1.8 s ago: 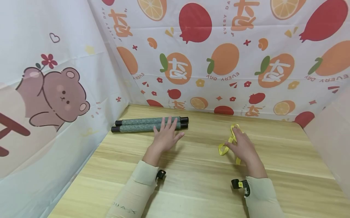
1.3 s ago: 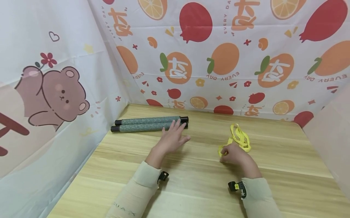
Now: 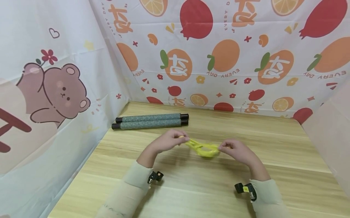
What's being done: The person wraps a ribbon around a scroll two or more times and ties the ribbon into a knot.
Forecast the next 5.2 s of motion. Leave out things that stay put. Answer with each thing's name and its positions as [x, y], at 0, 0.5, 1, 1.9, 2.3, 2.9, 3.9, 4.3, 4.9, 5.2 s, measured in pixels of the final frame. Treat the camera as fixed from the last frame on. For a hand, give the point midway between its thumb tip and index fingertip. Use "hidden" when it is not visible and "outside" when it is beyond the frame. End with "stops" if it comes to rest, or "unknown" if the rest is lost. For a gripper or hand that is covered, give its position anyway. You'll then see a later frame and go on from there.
yellow ribbon: [206, 151] [193, 135] [197, 135] [213, 153] [213, 154] [210, 153] [208, 153] stops
left hand: [175, 143] [149, 129] [132, 121] [124, 137] [124, 140] [141, 138] [139, 143] [144, 142] [147, 147] [148, 147]
right hand: [211, 150] [249, 153] [283, 162] [290, 164] [289, 163] [249, 155] [237, 161] stops

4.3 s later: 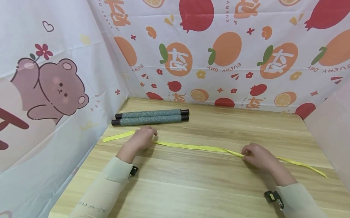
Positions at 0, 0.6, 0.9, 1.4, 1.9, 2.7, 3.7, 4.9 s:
left hand: [144, 139] [147, 144] [148, 144] [150, 146] [150, 146] [154, 144] [155, 147] [144, 139]
right hand: [234, 157] [236, 158] [236, 158] [238, 160] [265, 162] [232, 158] stops

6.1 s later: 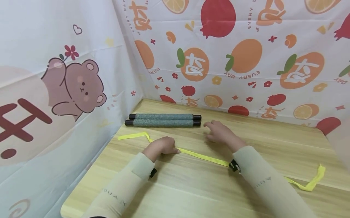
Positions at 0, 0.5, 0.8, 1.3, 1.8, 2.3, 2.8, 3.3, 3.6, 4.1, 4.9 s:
yellow ribbon: [216, 160] [212, 161] [205, 159] [197, 156] [198, 156] [202, 158] [214, 161] [218, 161] [217, 161] [239, 164] [239, 164]
green scroll with black ends: [164, 121] [164, 121] [164, 121] [163, 121] [165, 121] [171, 122] [184, 124] [193, 124] [200, 119] [202, 122] [203, 142]
left hand: [166, 153] [167, 153] [167, 152] [167, 152] [167, 152] [167, 153] [166, 154] [167, 153] [166, 151] [189, 115] [187, 107]
right hand: [196, 131] [173, 120] [168, 117] [167, 121] [169, 122] [177, 126] [189, 132] [195, 133] [201, 132] [203, 141] [198, 158]

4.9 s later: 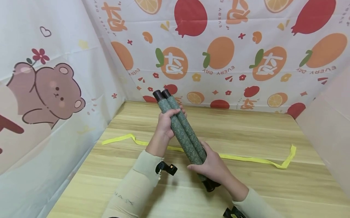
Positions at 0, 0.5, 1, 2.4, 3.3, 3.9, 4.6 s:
green scroll with black ends: [185, 136] [194, 151] [199, 155] [202, 161] [201, 164] stops
left hand: [169, 105] [183, 117] [195, 124] [201, 135] [201, 139] stops
right hand: [182, 153] [180, 157] [184, 149] [188, 152] [193, 153] stops

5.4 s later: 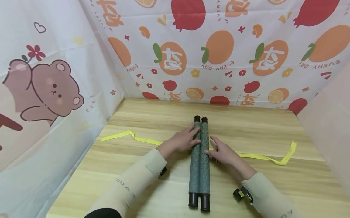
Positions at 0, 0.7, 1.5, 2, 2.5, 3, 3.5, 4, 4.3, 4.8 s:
yellow ribbon: [242, 155] [242, 155] [242, 155] [242, 155] [242, 155] [211, 151] [211, 151] [211, 150] stops
left hand: [191, 134] [168, 116] [162, 114] [165, 118] [167, 129] [166, 146] [166, 147] [164, 135] [161, 130] [163, 124]
right hand: [199, 143] [222, 119] [229, 118] [227, 121] [224, 135] [224, 154] [222, 156] [225, 146] [225, 143] [224, 139]

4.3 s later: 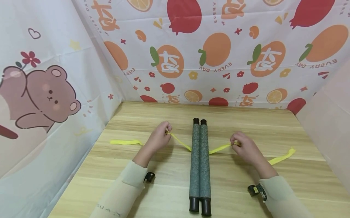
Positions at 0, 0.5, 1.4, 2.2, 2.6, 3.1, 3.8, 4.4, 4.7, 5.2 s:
yellow ribbon: [211, 152] [211, 151] [211, 150] [211, 149] [211, 146] [213, 134] [205, 135] [202, 131] stops
left hand: [160, 134] [161, 128] [158, 125] [171, 119] [186, 121] [209, 134] [204, 130] [193, 119] [196, 122] [195, 124]
right hand: [225, 145] [223, 142] [228, 136] [218, 131] [214, 126] [209, 124] [203, 124] [205, 138] [197, 141] [196, 132]

